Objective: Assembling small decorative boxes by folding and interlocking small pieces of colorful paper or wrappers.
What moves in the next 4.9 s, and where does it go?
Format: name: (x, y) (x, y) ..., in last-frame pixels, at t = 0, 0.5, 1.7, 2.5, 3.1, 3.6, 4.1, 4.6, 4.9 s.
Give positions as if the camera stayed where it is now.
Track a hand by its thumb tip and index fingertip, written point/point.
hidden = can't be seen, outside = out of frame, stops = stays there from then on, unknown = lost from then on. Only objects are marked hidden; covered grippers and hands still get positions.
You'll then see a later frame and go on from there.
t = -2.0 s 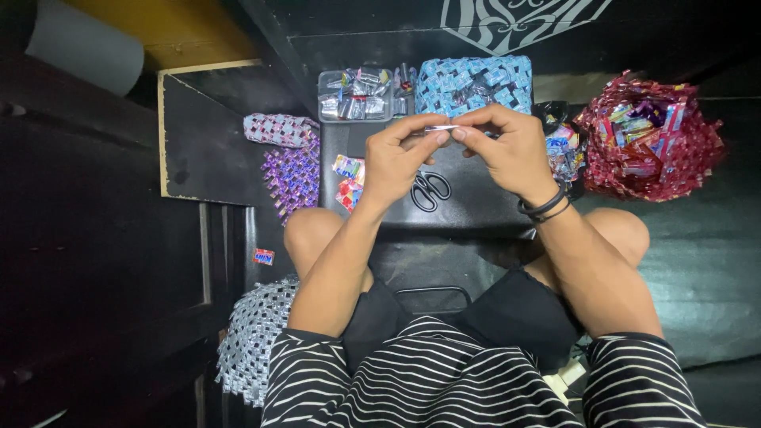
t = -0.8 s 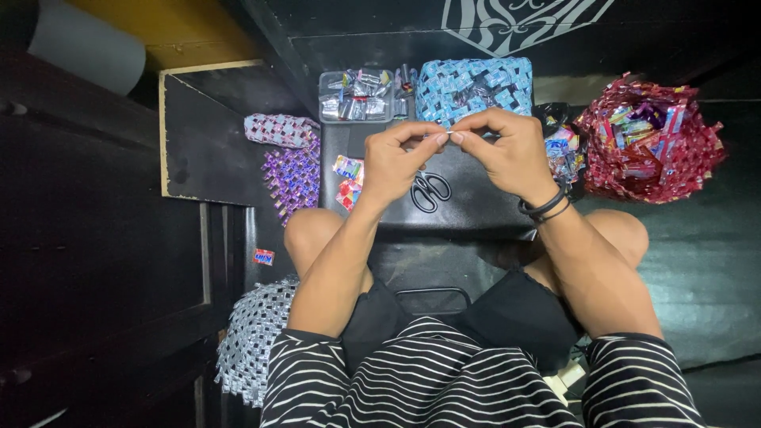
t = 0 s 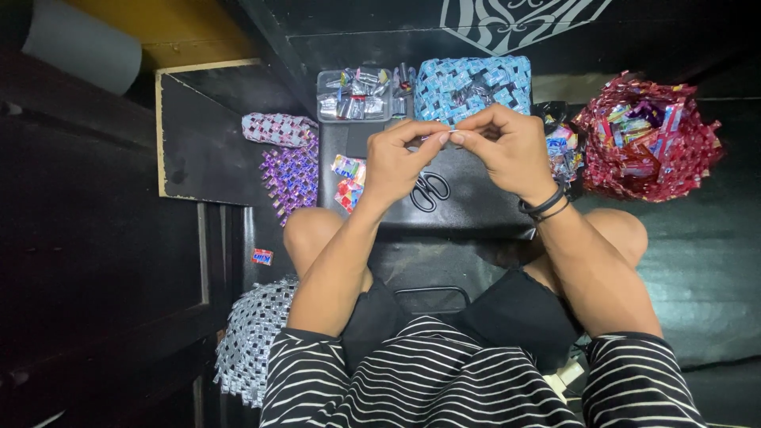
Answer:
small silver foil wrapper: (447, 132) (442, 134) (446, 131) (447, 132) (445, 127) (449, 130) (450, 147) (465, 176) (466, 163)
left hand: (442, 135)/(445, 127) (441, 133)/(442, 133) (440, 137)/(444, 129) (436, 132)/(441, 129) (435, 127)/(438, 129) (438, 134)/(442, 124) (444, 154)/(442, 153) (459, 179)/(443, 183) (455, 167)/(451, 167)
right hand: (456, 135)/(461, 125) (459, 133)/(452, 128) (455, 130)/(454, 125) (456, 132)/(454, 129) (459, 127)/(457, 123) (459, 134)/(464, 126) (458, 153)/(461, 150) (476, 178)/(484, 180) (481, 165)/(485, 164)

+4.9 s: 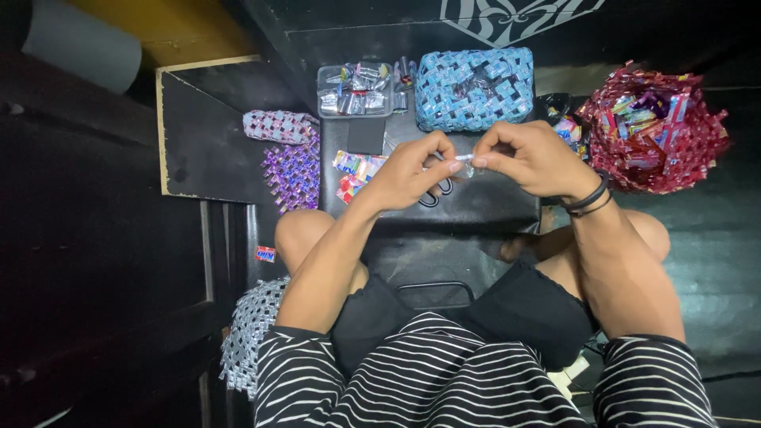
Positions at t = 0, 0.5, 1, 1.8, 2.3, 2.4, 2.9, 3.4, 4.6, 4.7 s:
small silver foil wrapper: (465, 159) (459, 147) (458, 147) (458, 146) (457, 145) (459, 144) (458, 140) (452, 138) (439, 136) (435, 133)
left hand: (454, 164)/(450, 164) (447, 152)/(458, 138) (444, 151)/(450, 141) (448, 150)/(453, 142) (451, 147)/(453, 143) (449, 146)/(450, 142) (436, 139)/(440, 138) (435, 140)/(432, 143) (421, 122)/(423, 125) (414, 118)/(418, 122)
right hand: (481, 161)/(484, 160) (478, 148)/(471, 142) (475, 149)/(470, 145) (469, 146)/(467, 143) (461, 143)/(467, 144) (467, 140)/(473, 143) (473, 134)/(480, 139) (471, 131)/(478, 133) (459, 127)/(463, 130) (463, 125)/(466, 129)

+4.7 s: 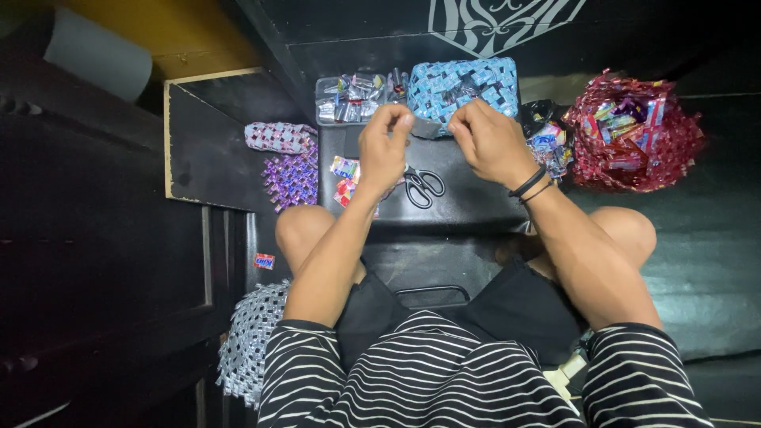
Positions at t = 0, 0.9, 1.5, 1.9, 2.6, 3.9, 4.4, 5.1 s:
small silver foil wrapper: (428, 128) (434, 124) (450, 154) (459, 149) (438, 113) stops
left hand: (408, 115)/(412, 119) (430, 122)/(427, 105) (446, 150)/(447, 151) (451, 154)/(449, 152) (432, 126)/(431, 121) (431, 126)/(431, 120) (438, 129)/(437, 119) (434, 127)/(438, 127)
right hand: (453, 121)/(457, 125) (442, 127)/(443, 124) (455, 143)/(458, 149) (457, 127)/(463, 138) (441, 119)/(444, 117) (440, 121)/(445, 125) stops

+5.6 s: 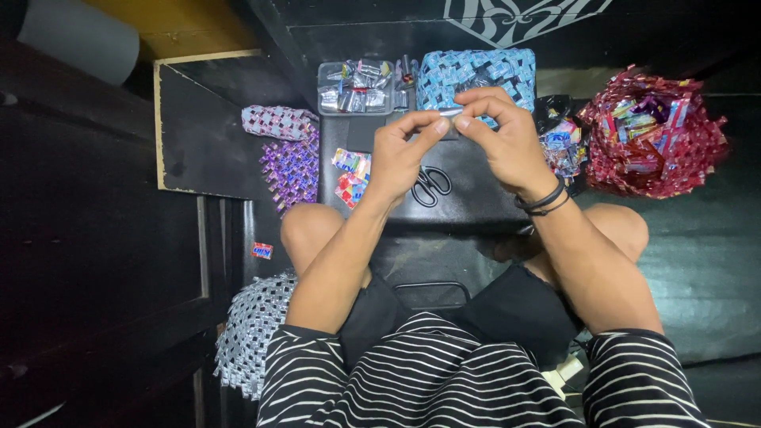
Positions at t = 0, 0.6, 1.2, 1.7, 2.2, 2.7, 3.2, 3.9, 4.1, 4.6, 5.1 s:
small silver foil wrapper: (451, 113) (449, 116) (451, 124) (451, 119) (451, 121) (453, 132) (450, 126) (448, 125) (448, 120) (444, 126) (442, 121)
left hand: (449, 127)/(447, 120) (445, 130)/(448, 128) (451, 140)/(449, 139) (448, 134)/(447, 130) (450, 135)/(449, 127) (453, 148)/(449, 141) (449, 140)/(448, 134) (449, 137)/(446, 129) (449, 131)/(446, 125) (459, 144)/(427, 125) (433, 124)/(434, 109)
right hand: (458, 121)/(458, 122) (454, 125)/(457, 124) (456, 135)/(461, 137) (457, 131)/(457, 139) (455, 131)/(458, 140) (450, 143)/(459, 140) (454, 136)/(458, 132) (451, 135)/(458, 128) (454, 134)/(454, 128) (459, 134)/(455, 139) (445, 142)/(449, 137)

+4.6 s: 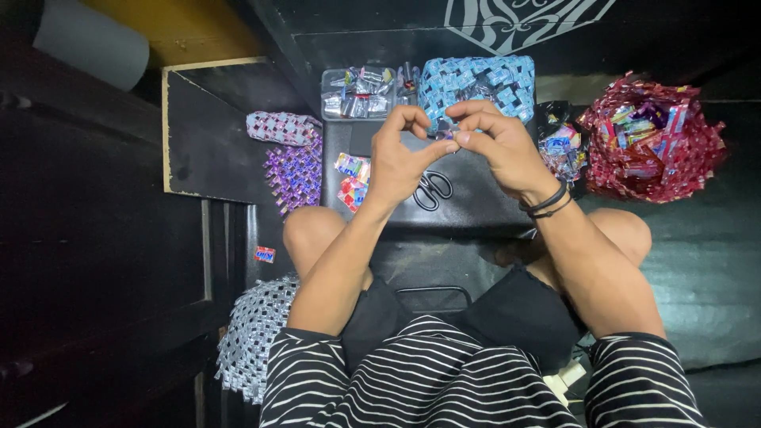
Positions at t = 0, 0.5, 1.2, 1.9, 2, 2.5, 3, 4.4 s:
small silver foil wrapper: (444, 128) (442, 124) (451, 112) (447, 117) (447, 119) (450, 120) (451, 128) (447, 121)
left hand: (459, 146)/(427, 128) (433, 127)/(434, 112) (437, 127)/(429, 101) (445, 128)/(425, 110) (442, 129)/(421, 113) (448, 132)/(428, 116) (451, 135)/(431, 119) (448, 131)/(442, 137)
right hand: (459, 137)/(455, 141) (445, 144)/(449, 139) (456, 124)/(460, 120) (457, 126)/(457, 128) (456, 126)/(457, 126) (457, 127)/(460, 132) (457, 135)/(457, 136) (455, 128)/(454, 138)

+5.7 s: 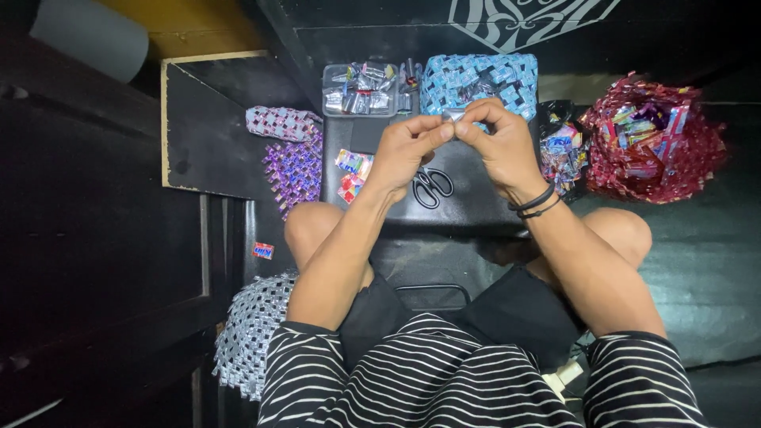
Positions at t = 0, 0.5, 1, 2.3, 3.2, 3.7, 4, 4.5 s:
left hand: (456, 131)/(451, 129) (445, 119)/(442, 119) (446, 123)/(444, 121) (446, 127)/(443, 124) (451, 131)/(451, 126) stops

